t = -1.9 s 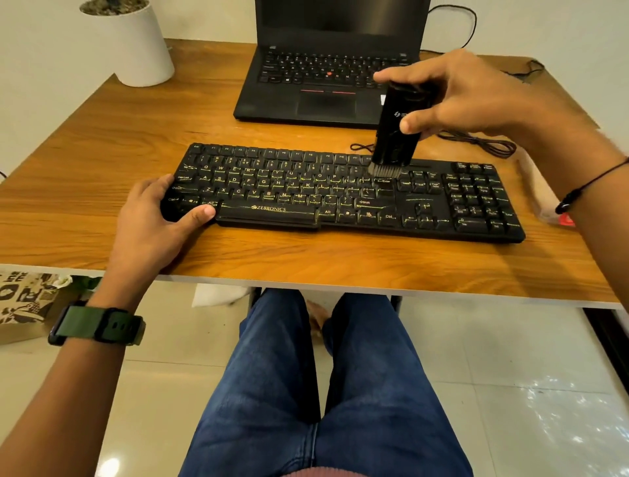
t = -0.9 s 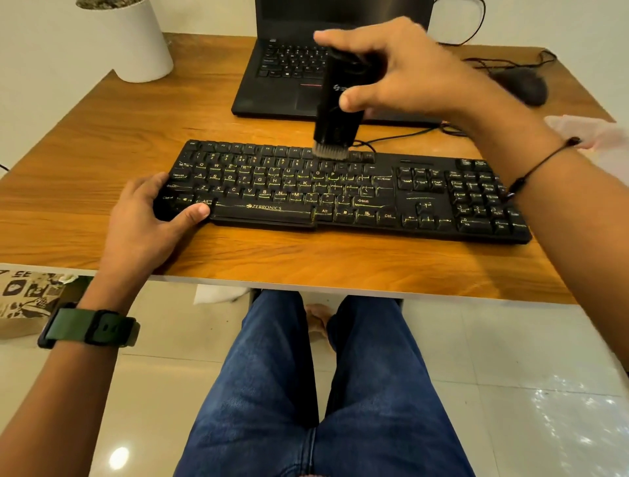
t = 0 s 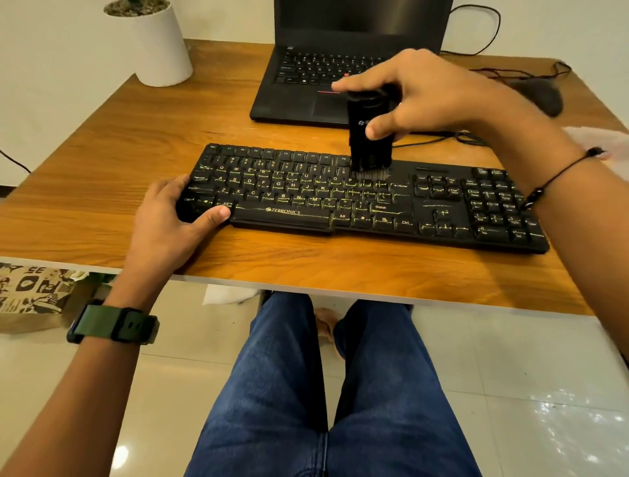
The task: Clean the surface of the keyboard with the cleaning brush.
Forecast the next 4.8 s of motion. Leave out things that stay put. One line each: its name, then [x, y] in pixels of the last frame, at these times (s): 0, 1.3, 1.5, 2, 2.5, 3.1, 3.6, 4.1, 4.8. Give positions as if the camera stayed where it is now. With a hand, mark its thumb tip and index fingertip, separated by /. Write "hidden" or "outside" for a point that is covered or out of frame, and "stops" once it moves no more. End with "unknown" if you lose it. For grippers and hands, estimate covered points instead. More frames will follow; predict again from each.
black cleaning brush: [371, 134] [175, 98] [183, 126] [205, 114] [223, 118] [224, 125] [214, 127] [222, 127] [240, 126]
right hand: [369, 130]/[333, 78] [170, 93]/[139, 26] [175, 121]/[143, 64] [198, 105]/[161, 50] [214, 109]/[177, 59] [216, 117]/[178, 76] [210, 124]/[172, 74] [218, 122]/[182, 65] [236, 123]/[203, 68]

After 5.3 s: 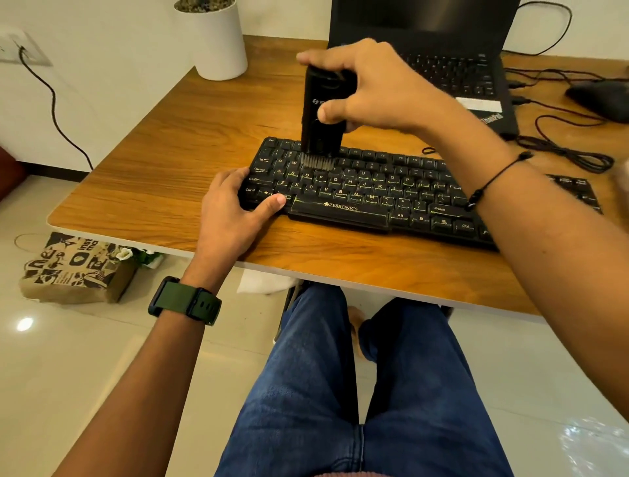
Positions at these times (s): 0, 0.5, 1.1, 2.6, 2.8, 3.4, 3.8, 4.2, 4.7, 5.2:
black cleaning brush: [324, 116] [352, 117] [378, 121] [372, 129] [410, 137] [423, 139] [419, 125] [465, 142] [464, 145] [442, 143]
right hand: [323, 114]/[301, 51] [350, 110]/[326, 48] [377, 115]/[354, 56] [372, 123]/[343, 68] [410, 133]/[382, 83] [425, 135]/[397, 81] [420, 123]/[398, 59] [465, 136]/[434, 83] [466, 142]/[438, 85] [445, 138]/[422, 77]

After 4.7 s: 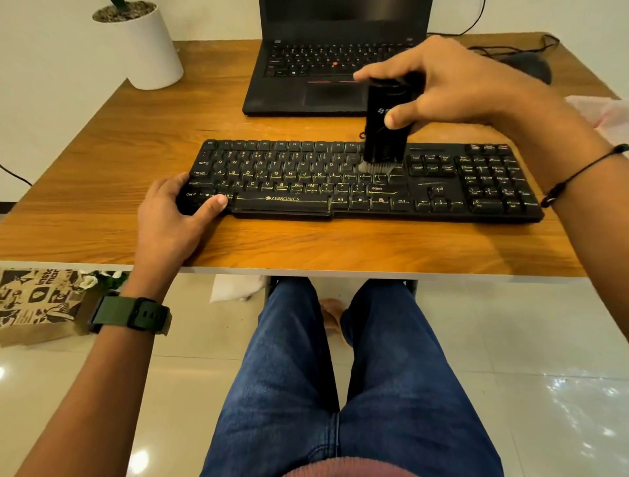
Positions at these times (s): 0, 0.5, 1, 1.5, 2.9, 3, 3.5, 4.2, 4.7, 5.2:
black cleaning brush: [386, 124] [366, 124] [379, 105] [424, 111] [368, 117] [367, 130] [320, 120] [309, 117] [249, 120] [311, 132]
right hand: [388, 121]/[353, 69] [367, 119]/[336, 63] [381, 101]/[352, 35] [430, 105]/[395, 49] [363, 110]/[324, 64] [361, 123]/[323, 80] [316, 113]/[282, 60] [303, 111]/[266, 60] [242, 114]/[214, 58] [303, 131]/[268, 80]

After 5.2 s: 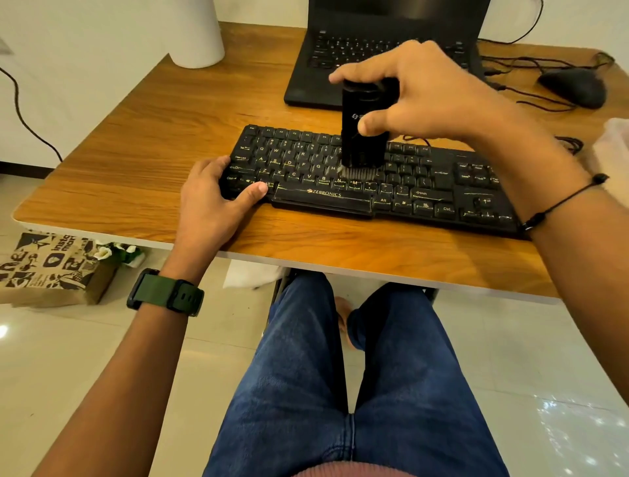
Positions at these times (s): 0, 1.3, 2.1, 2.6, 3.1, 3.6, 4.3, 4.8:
black cleaning brush: [366, 129] [356, 131] [247, 105] [282, 107] [261, 121] [241, 121] [276, 117] [229, 108]
left hand: [265, 178]/[229, 147] [264, 178]/[230, 147] [264, 178]/[228, 146] [265, 180]/[227, 149] [261, 180]/[222, 153] [260, 179]/[221, 152] [259, 178]/[223, 153] [258, 178]/[218, 159]
right hand: [358, 127]/[329, 70] [349, 128]/[322, 69] [238, 99]/[218, 35] [277, 100]/[250, 39] [253, 116]/[221, 57] [233, 113]/[201, 59] [269, 113]/[240, 53] [217, 103]/[192, 32]

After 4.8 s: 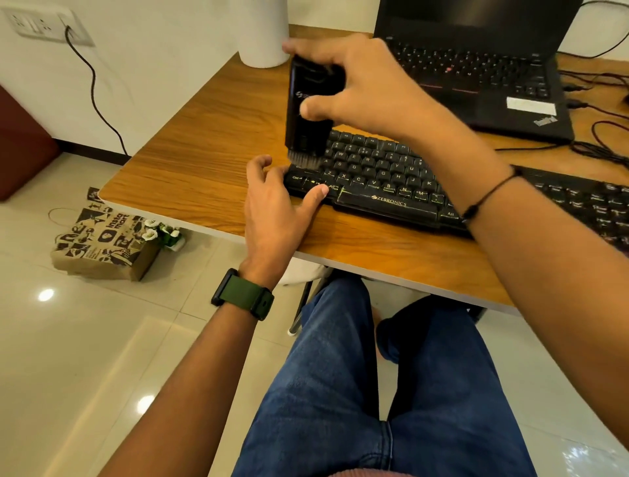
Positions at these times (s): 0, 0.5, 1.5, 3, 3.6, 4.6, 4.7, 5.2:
black cleaning brush: [310, 111] [289, 125] [299, 114] [363, 135] [367, 134] [391, 130] [384, 139] [414, 135]
right hand: [301, 105]/[287, 37] [275, 127]/[283, 98] [288, 125]/[300, 72] [354, 148]/[365, 97] [359, 148]/[369, 98] [384, 146]/[396, 91] [378, 153]/[388, 103] [405, 149]/[419, 96]

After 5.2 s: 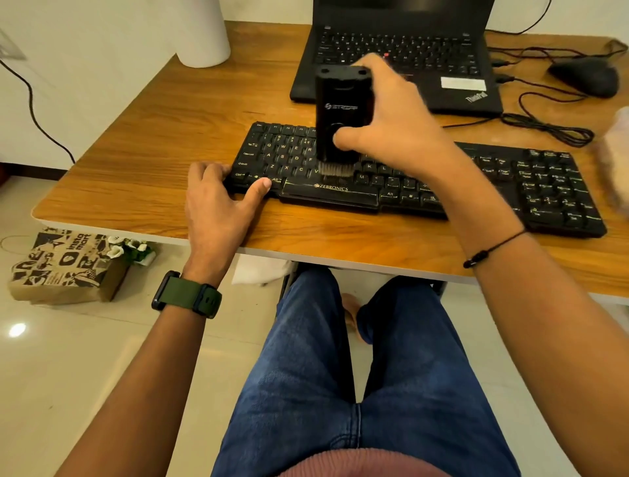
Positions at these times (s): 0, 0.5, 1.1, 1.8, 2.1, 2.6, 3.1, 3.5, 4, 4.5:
black cleaning brush: [341, 120] [396, 119] [432, 120] [442, 127] [469, 148] [442, 140] [467, 132] [526, 151] [515, 153] [556, 170]
right hand: [334, 135]/[341, 81] [386, 134]/[395, 76] [423, 136]/[437, 76] [432, 144]/[449, 86] [458, 163]/[474, 102] [436, 152]/[451, 98] [455, 151]/[474, 90] [509, 167]/[533, 99] [499, 173]/[521, 107] [537, 189]/[558, 118]

